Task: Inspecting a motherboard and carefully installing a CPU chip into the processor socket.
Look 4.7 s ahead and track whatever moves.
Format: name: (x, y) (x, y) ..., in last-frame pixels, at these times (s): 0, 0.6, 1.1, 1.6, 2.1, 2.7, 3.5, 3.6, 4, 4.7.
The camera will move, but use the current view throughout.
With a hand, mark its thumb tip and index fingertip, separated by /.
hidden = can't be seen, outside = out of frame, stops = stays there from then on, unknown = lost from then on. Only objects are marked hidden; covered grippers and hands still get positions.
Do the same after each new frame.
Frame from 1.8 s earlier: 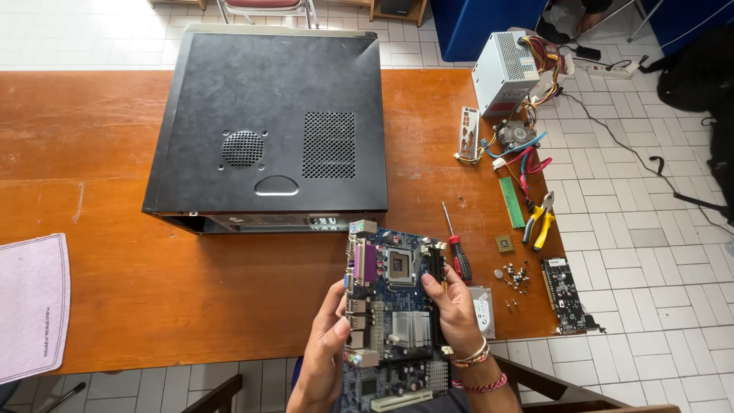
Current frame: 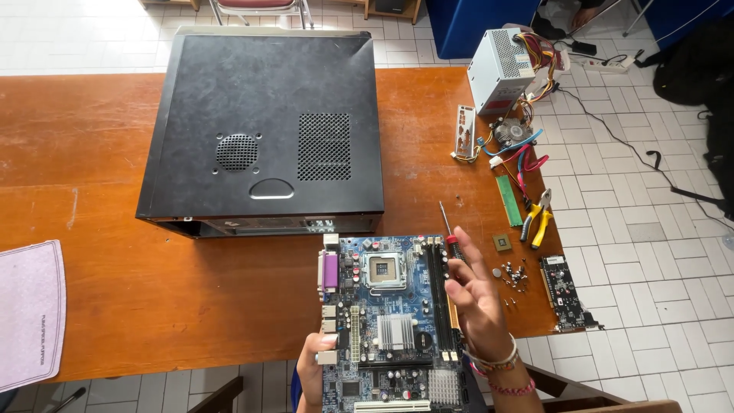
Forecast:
blue computer motherboard: (390, 324) (388, 329) (375, 323) (373, 320) (390, 322) (396, 327) (396, 323) stops
right hand: (448, 287)/(458, 233) (449, 375)/(471, 277) (445, 345)/(442, 333) (458, 337)/(452, 311) (462, 305)/(436, 289) (447, 308)/(429, 309) (443, 308)/(447, 328) (443, 308)/(448, 329) (441, 307)/(447, 328) (442, 305)/(435, 317)

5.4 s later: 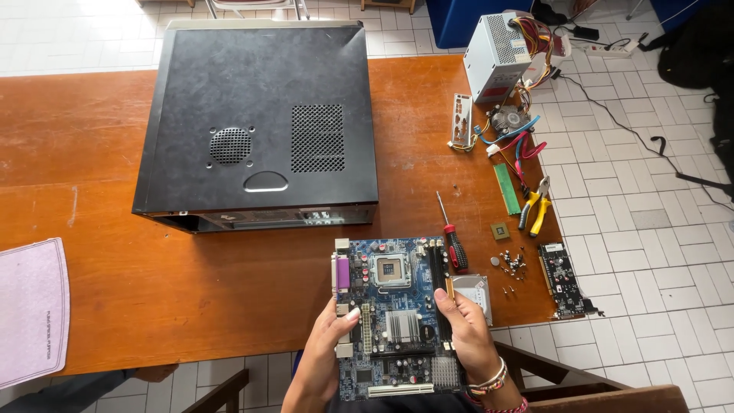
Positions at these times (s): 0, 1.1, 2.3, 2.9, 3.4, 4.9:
blue computer motherboard: (397, 315) (392, 297) (397, 298) (383, 294) (377, 297) (389, 307)
left hand: (355, 312)/(349, 285) (350, 320)/(359, 267) (337, 290)/(344, 256) (343, 353)/(334, 332) (329, 348)/(319, 325) (354, 368)/(348, 312)
right hand: (440, 293)/(422, 300) (441, 278)/(432, 270) (437, 279)/(429, 278) (425, 278)/(412, 274) (436, 275)/(434, 299) (438, 289)/(429, 288)

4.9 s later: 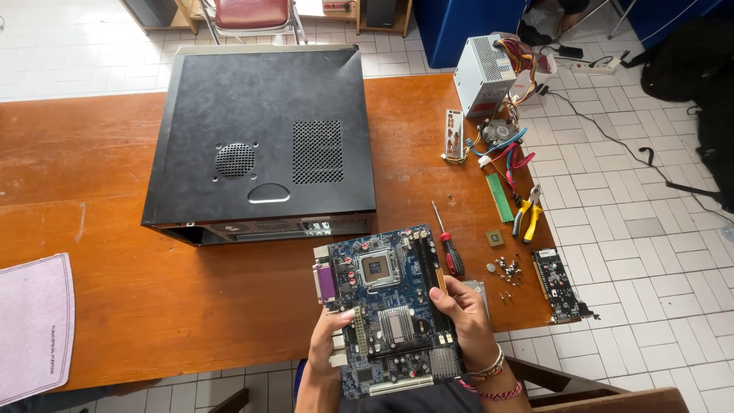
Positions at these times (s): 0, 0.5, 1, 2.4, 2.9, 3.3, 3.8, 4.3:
blue computer motherboard: (387, 311) (391, 307) (374, 279) (394, 287) (392, 281) (390, 280) (392, 297) (404, 313)
left hand: (353, 372)/(347, 318) (348, 335)/(359, 315) (349, 305)/(348, 297) (391, 322)/(373, 293) (378, 323)/(367, 315) (368, 322)/(366, 310) (367, 350)/(356, 314) (372, 313)/(375, 296)
right hand: (433, 292)/(424, 291) (443, 286)/(429, 289) (448, 297)/(426, 299) (442, 290)/(436, 277) (439, 301)/(441, 287) (443, 309)/(475, 330) (472, 293)/(468, 270) (425, 323)/(419, 298)

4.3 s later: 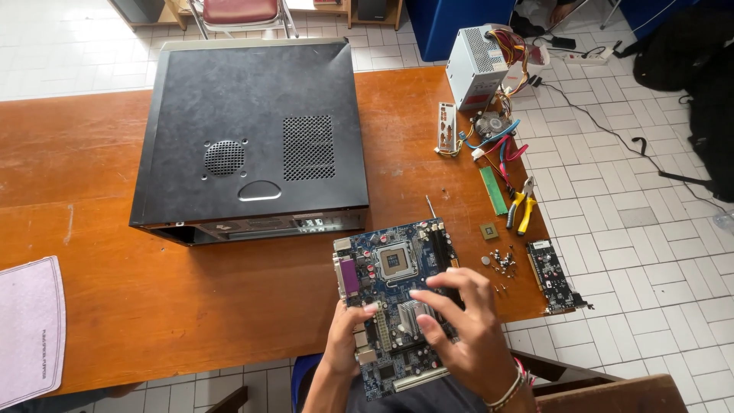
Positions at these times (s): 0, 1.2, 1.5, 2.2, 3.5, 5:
left hand: (368, 309)/(371, 291) (369, 308)/(375, 292) (364, 308)/(368, 299) (371, 317)/(367, 313) (367, 310)/(376, 301) (367, 319)/(366, 323)
right hand: (420, 318)/(414, 292) (394, 304)/(389, 287) (396, 298)/(390, 288) (404, 296)/(395, 285) (411, 303)/(404, 296) (418, 282)/(425, 290)

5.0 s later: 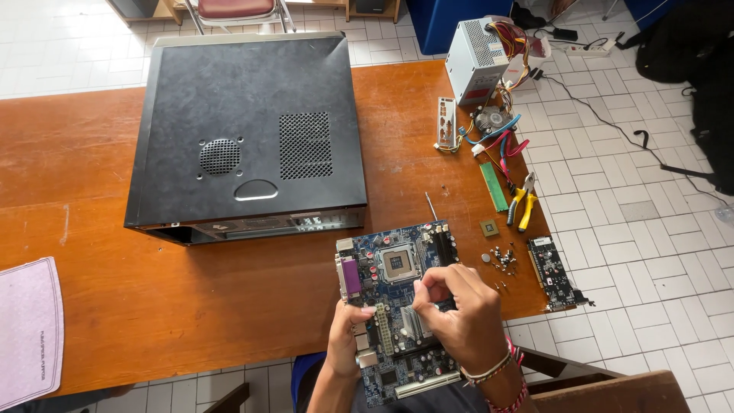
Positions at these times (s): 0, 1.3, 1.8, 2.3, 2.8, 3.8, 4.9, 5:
left hand: (367, 319)/(366, 323) (357, 311)/(362, 321) (381, 308)/(384, 296) (383, 316)/(383, 298) (382, 321)/(379, 309) (369, 297)/(372, 291) (372, 272)/(354, 257) (372, 273)/(353, 258)
right hand: (418, 283)/(425, 292) (445, 268)/(448, 274) (442, 264)/(446, 252) (443, 259)/(444, 246) (442, 256)/(440, 247) (449, 272)/(433, 248) (438, 282)/(426, 264) (438, 282)/(427, 262)

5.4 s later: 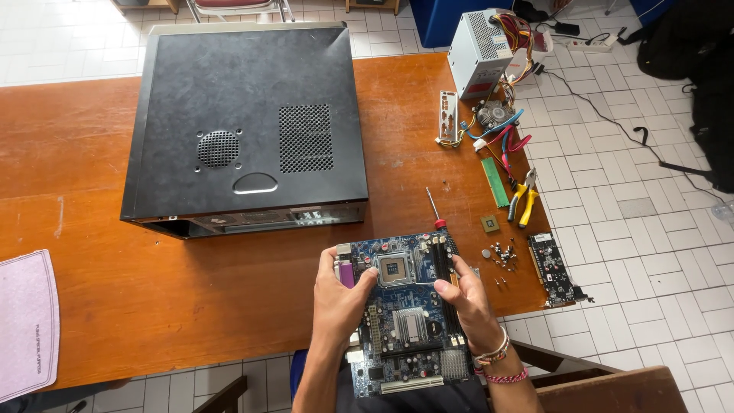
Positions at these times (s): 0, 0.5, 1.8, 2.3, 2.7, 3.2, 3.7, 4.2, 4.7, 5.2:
left hand: (374, 269)/(355, 255) (365, 265)/(358, 250) (372, 274)/(369, 250) (385, 283)/(374, 257) (381, 285)/(375, 257) (367, 283)/(365, 258) (368, 287)/(369, 260) (365, 292)/(374, 262) (367, 291)/(378, 260) (372, 287)/(373, 259)
right hand: (438, 281)/(429, 255) (446, 281)/(436, 256) (447, 272)/(444, 258) (444, 273)/(443, 258) (446, 274)/(446, 261) (444, 272)/(445, 261) (444, 273)/(444, 261) (477, 253)/(480, 234) (433, 262)/(438, 233) (424, 272)/(428, 259)

